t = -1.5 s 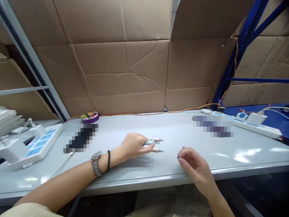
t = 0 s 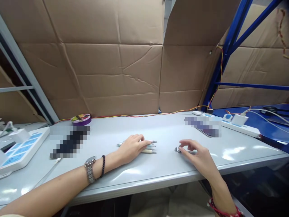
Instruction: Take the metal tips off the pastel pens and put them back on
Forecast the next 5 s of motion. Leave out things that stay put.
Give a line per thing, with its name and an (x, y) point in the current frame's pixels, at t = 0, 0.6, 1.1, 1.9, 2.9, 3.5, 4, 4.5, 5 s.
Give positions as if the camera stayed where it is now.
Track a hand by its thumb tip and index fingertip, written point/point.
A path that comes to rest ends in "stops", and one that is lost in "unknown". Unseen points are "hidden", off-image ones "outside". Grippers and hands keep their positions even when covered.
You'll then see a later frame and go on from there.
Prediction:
pastel yellow pen: (144, 151) (144, 151) (144, 151) (144, 151) (144, 151) (144, 151) (144, 151) (148, 149) (151, 150)
metal pen tip: (179, 151) (179, 151) (179, 151) (178, 151) (176, 144) (177, 146) stops
metal pen tip: (176, 149) (176, 149) (176, 149) (176, 149) (175, 144) hidden hidden (179, 143) (179, 143)
left hand: (147, 145)/(152, 143) (147, 145)/(152, 144) (148, 148)/(152, 144) (148, 148)/(152, 144) (149, 149)/(152, 144) (149, 149)/(152, 144) (147, 146)/(149, 144) (148, 151)/(146, 149) (151, 152)/(149, 154)
right hand: (182, 148)/(179, 144) (183, 147)/(181, 143) (185, 150)/(180, 147) (181, 151)/(180, 150) (178, 147)/(176, 143) (179, 150)/(175, 145) (179, 147)/(178, 137) (182, 141)/(180, 138) (182, 141)/(179, 142)

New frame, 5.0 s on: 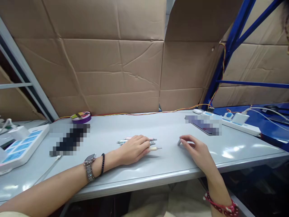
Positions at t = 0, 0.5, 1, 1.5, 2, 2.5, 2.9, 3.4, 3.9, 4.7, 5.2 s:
pastel yellow pen: (152, 148) (152, 149) (152, 149) (152, 148) (153, 151) (153, 153) (153, 154) (154, 155) (152, 153) (151, 151) (165, 136)
metal pen tip: hidden (182, 140) (190, 136) (166, 149) (161, 151) (161, 153) (161, 155) (162, 156) (168, 157) (167, 154) (187, 144)
left hand: (151, 150)/(149, 152) (151, 150)/(149, 152) (151, 150)/(148, 152) (150, 149)/(146, 153) (149, 151)/(146, 155) (150, 153)/(146, 156) (151, 154)/(146, 157) (152, 155)/(148, 157) (147, 139)/(150, 142) (146, 136)/(148, 143) (144, 144)/(149, 137)
right hand: (182, 139)/(179, 140) (183, 139)/(181, 140) (192, 136)/(190, 136) (167, 150)/(165, 149) (162, 154)/(160, 153) (162, 155)/(160, 154) (162, 154)/(160, 158) (161, 156)/(159, 156) (163, 157)/(163, 156) (162, 154)/(161, 154) (183, 144)/(182, 141)

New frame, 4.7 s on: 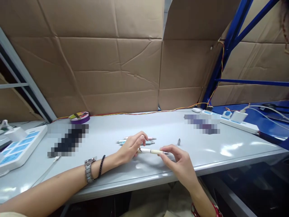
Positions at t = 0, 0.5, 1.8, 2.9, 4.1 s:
pastel yellow pen: (150, 151) (164, 135) (181, 135) stops
pastel blue pen: (137, 144) (137, 144) (137, 144) (145, 142) (153, 152)
metal pen tip: (166, 153) (186, 143) hidden hidden (193, 146)
metal pen tip: hidden hidden (179, 141) (178, 138) (160, 152)
left hand: (145, 136)/(147, 143) (143, 144)/(148, 137) (142, 144)/(147, 140) (147, 143)/(146, 143) (147, 152)/(150, 154)
right hand: (161, 154)/(160, 153) (182, 143)/(181, 141) (181, 139)/(179, 140) (181, 139)/(179, 139) (158, 152)/(156, 148)

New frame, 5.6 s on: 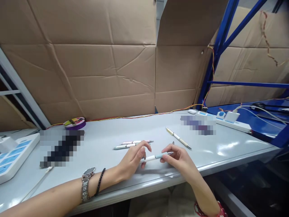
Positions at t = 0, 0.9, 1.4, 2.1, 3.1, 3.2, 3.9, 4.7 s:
pastel blue pen: (153, 158) (187, 133) (174, 134) stops
pastel green pen: (130, 145) (140, 144) (141, 145) (143, 146) (142, 146) (142, 146) (150, 151) (150, 156)
metal pen tip: (170, 153) (200, 141) hidden hidden hidden hidden (190, 146) (190, 146)
metal pen tip: (173, 146) (173, 146) (172, 144) (172, 143) (173, 140) (173, 141) (161, 151) (155, 156)
left hand: (146, 147)/(150, 154) (137, 144)/(140, 141) (139, 147)/(141, 146) (140, 147)/(140, 147) (140, 147)/(140, 147) (140, 147)/(140, 147) (145, 152)/(149, 153) (147, 157)/(150, 158)
right hand: (161, 155)/(162, 156) (190, 137)/(191, 137) (172, 144)/(170, 142) (174, 141)/(173, 142) (175, 142)/(174, 145) (175, 142)/(174, 144) (164, 151)/(162, 151) (156, 154)/(156, 162)

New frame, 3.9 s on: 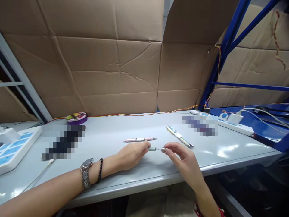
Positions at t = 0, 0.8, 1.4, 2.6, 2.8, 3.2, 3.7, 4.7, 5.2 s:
pastel green pen: (151, 149) (151, 153) (152, 154) (147, 150) (147, 151) (149, 150) (173, 133) (184, 135) (184, 135)
pastel pink pen: (140, 139) (140, 139) (140, 139) (140, 139) (140, 139) (140, 139) (144, 139) (150, 142) (152, 144)
metal pen tip: (163, 149) (157, 154) (157, 155) (167, 151) (167, 152) (171, 151) (189, 139) (192, 143) (194, 145)
metal pen tip: (174, 144) (174, 144) (174, 144) (174, 144) (174, 144) (174, 144) (174, 144) (170, 141) (164, 144)
left hand: (147, 150)/(150, 151) (148, 154)/(151, 156) (149, 155)/(152, 157) (131, 126)/(139, 136) (133, 128)/(143, 139) (135, 128)/(144, 139) (143, 137)/(145, 134) (145, 143)/(145, 146) (145, 144)/(146, 148)
right hand: (166, 150)/(164, 149) (157, 152)/(157, 160) (156, 153)/(156, 160) (164, 151)/(164, 152) (164, 151)/(163, 152) (166, 151)/(165, 151) (185, 140)/(185, 138) (171, 142)/(170, 142) (166, 146)/(164, 144)

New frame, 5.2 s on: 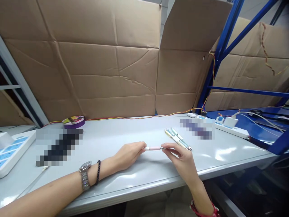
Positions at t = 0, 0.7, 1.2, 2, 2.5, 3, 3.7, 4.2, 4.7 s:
pastel yellow pen: (176, 140) (176, 140) (176, 140) (176, 140) (176, 140) (176, 140) (176, 140) (169, 139) (147, 137)
pastel blue pen: (177, 139) (177, 139) (177, 139) (177, 139) (177, 139) (177, 139) (177, 139) (170, 137) (147, 135)
pastel green pen: (180, 137) (180, 137) (180, 137) (180, 137) (180, 137) (180, 137) (180, 137) (171, 136) (147, 133)
pastel pink pen: (150, 148) (150, 149) (150, 151) (151, 153) (153, 156) (168, 146) (181, 136) (173, 135) (147, 132)
metal pen tip: (162, 148) (162, 149) (162, 152) (170, 147) (171, 151) (192, 146) hidden hidden hidden
left hand: (144, 148)/(144, 152) (144, 149)/(144, 152) (145, 150)/(144, 153) (140, 178)/(154, 156) (142, 179)/(152, 167) (150, 166)/(158, 153) (148, 164)/(153, 157) stops
right hand: (165, 150)/(162, 148) (163, 150)/(160, 144) (161, 152)/(160, 151) (164, 148)/(162, 147) (163, 151)/(160, 153) (183, 143)/(181, 144) (185, 139)/(182, 139) (178, 143)/(176, 139) (157, 138)/(150, 134)

